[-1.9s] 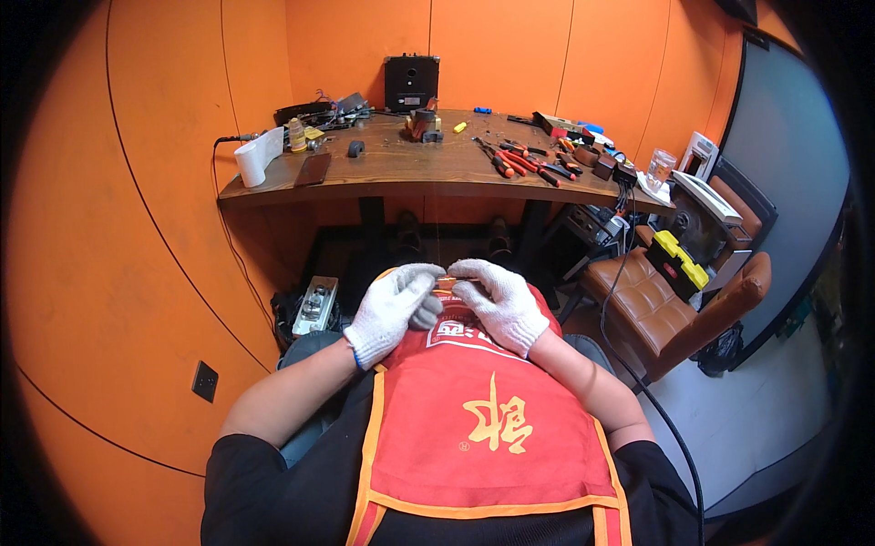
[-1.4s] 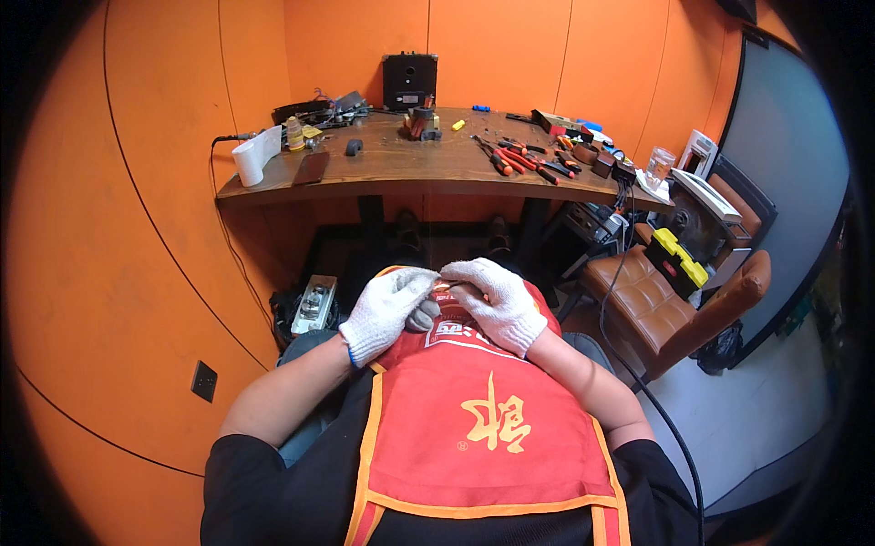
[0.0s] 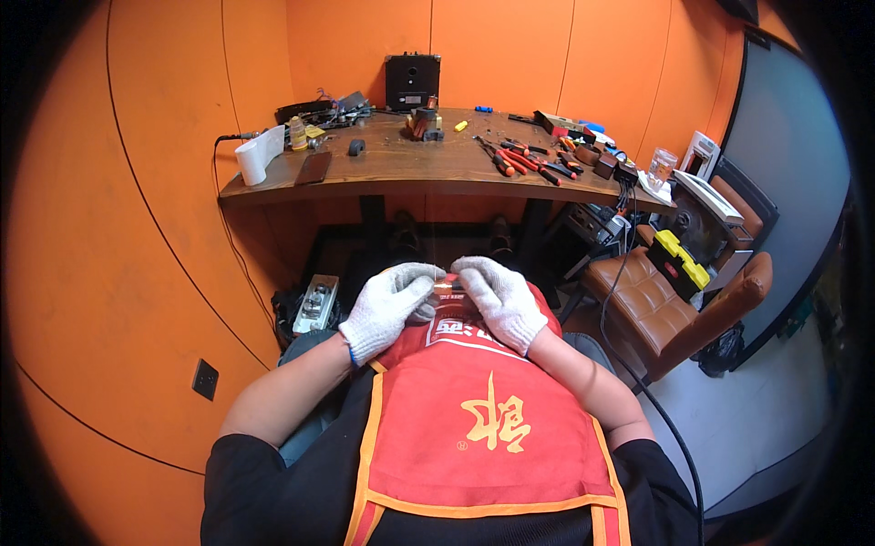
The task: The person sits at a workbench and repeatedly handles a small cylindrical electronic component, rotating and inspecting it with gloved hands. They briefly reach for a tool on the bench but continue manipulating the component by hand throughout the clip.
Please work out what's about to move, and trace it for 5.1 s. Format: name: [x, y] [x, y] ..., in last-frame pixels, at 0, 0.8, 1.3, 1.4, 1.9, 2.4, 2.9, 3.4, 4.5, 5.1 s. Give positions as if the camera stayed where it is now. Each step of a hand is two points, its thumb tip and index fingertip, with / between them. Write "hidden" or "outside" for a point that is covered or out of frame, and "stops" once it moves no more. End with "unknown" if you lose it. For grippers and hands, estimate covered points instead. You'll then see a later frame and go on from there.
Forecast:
small dark rod with copper wire coil: [444, 284] [440, 289] [434, 287] [441, 283] [444, 278] [442, 273] [446, 269] [445, 277] [424, 270] [426, 274]
left hand: [429, 278]/[439, 273] [429, 285]/[438, 283] [434, 292]/[433, 279] [428, 283]/[432, 288] [426, 277]/[434, 272] [426, 275]/[433, 266] [432, 271]/[440, 261] [427, 272]/[439, 274] [409, 270]/[419, 268] [416, 275]/[423, 263]
right hand: [459, 283]/[456, 275] [459, 283]/[449, 274] [456, 284]/[448, 276] [455, 285]/[448, 273] [459, 276]/[454, 261] [459, 275]/[452, 271] [465, 274]/[458, 264] [462, 277]/[457, 267] [443, 267]/[434, 271] [443, 272]/[436, 274]

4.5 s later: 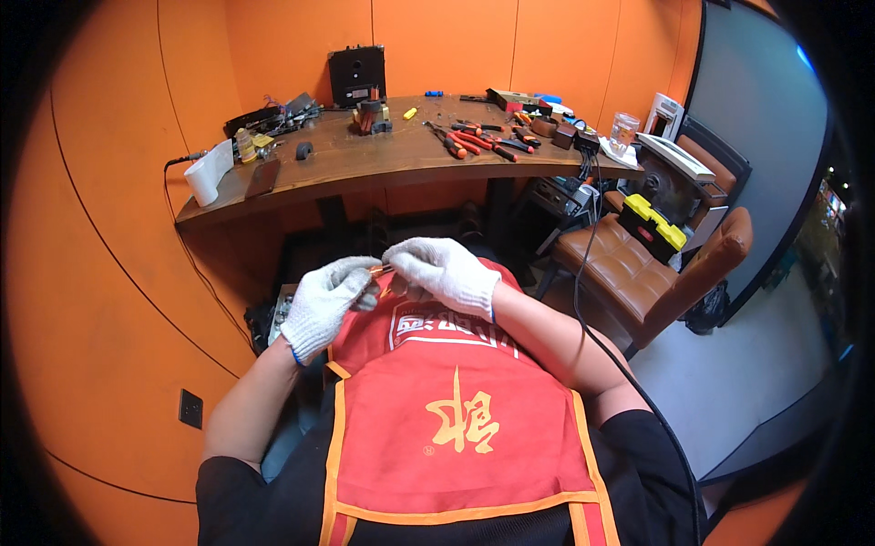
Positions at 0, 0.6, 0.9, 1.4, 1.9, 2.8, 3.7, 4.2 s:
right hand: [397, 263]/[389, 268] [398, 268]/[393, 270] [402, 262]/[393, 252] [402, 268]/[395, 263] [407, 268]/[402, 253] [405, 270]/[399, 256] [408, 269]/[402, 260] [406, 273]/[401, 265]

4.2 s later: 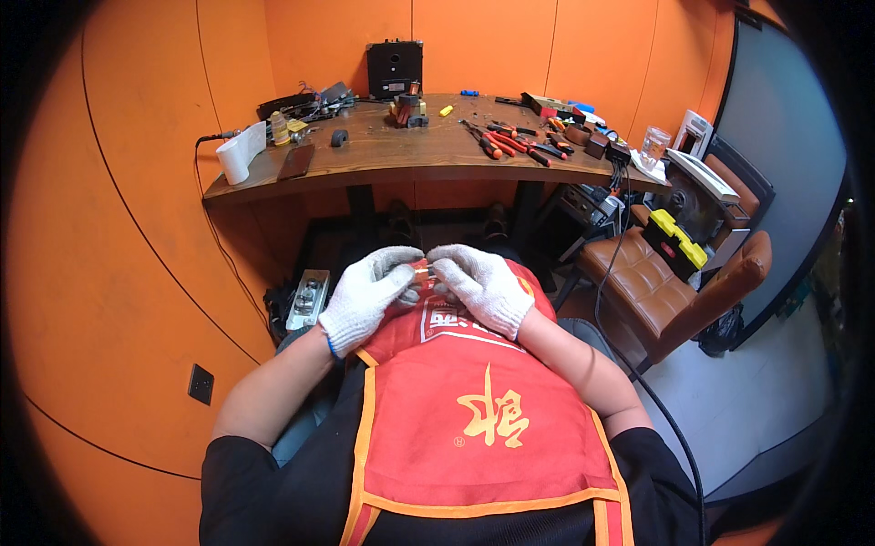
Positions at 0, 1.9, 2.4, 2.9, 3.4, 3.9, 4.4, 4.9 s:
small dark rod with copper wire coil: [422, 270] [435, 261] [440, 262] [444, 261] [466, 251] [451, 244] [454, 240] [441, 237]
left hand: [407, 263]/[418, 255] [411, 258]/[425, 253] [420, 262]/[433, 256] [417, 259]/[431, 253] [446, 242]/[456, 248] [427, 222]/[440, 235] [428, 234]/[437, 235] [417, 234]/[422, 234]
right hand: [439, 266]/[434, 259] [453, 255]/[445, 255] [451, 259]/[445, 265] [461, 251]/[452, 247] [476, 238]/[466, 246] [465, 241]/[462, 231] [481, 221]/[460, 230] [459, 238]/[451, 220]

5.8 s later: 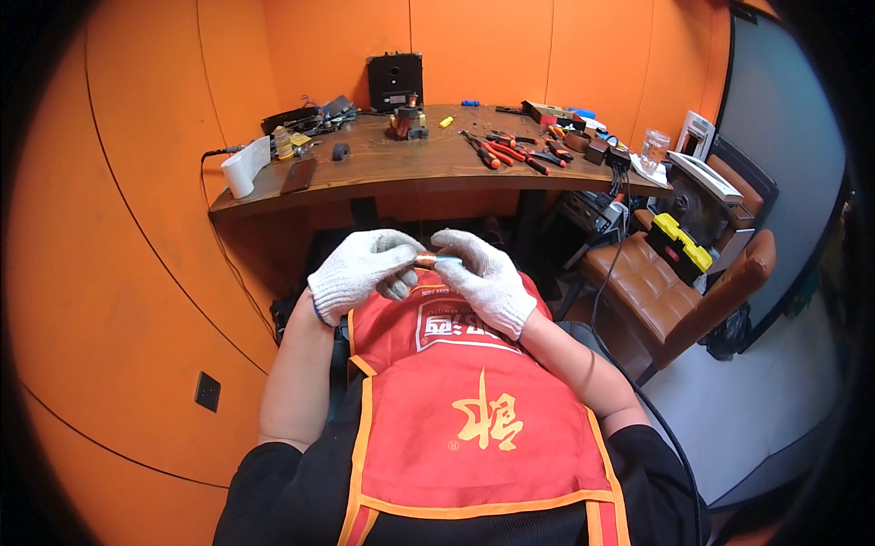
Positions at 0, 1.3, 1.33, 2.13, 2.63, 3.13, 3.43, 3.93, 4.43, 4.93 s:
left hand: [412, 246]/[419, 252] [417, 255]/[422, 259] [417, 258]/[421, 263] [417, 267]/[421, 269] [416, 261]/[419, 268] [422, 262]/[423, 267] [412, 257]/[417, 265] [416, 261]/[420, 267] [422, 261]/[425, 264] [422, 254]/[424, 259]

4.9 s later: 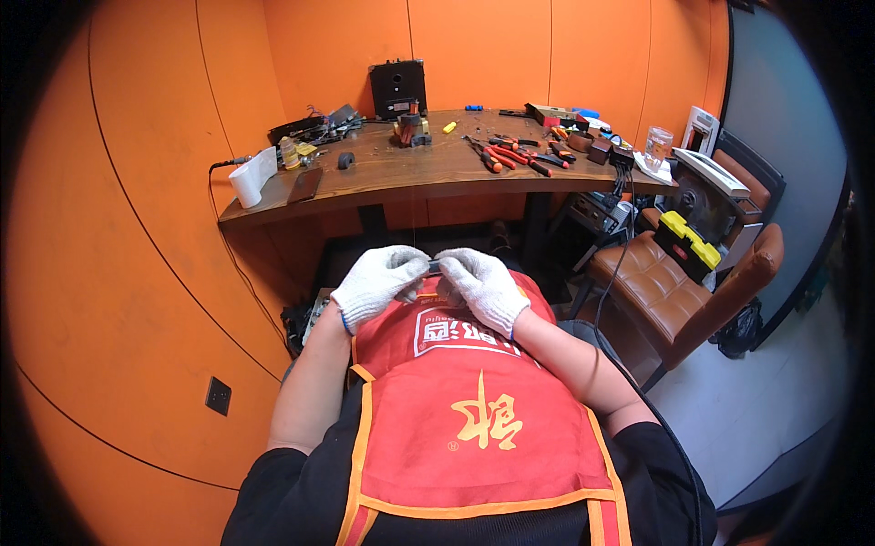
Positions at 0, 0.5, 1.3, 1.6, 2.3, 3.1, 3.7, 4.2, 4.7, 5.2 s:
small dark rod with copper wire coil: [433, 266] [436, 273] [467, 263] [452, 257] [440, 263] [435, 280] [430, 273] [430, 278] stops
left hand: [424, 260]/[427, 264] [427, 270]/[430, 274] [470, 266]/[477, 261] [452, 266]/[458, 265] [423, 261]/[426, 286] [417, 278]/[428, 278] [403, 272]/[417, 266] [407, 274]/[424, 276] stops
right hand: [444, 269]/[438, 259] [444, 268]/[439, 258] [483, 254]/[475, 263] [467, 253]/[463, 247] [453, 259]/[447, 250] [451, 277]/[446, 281] [449, 280]/[444, 266] stops

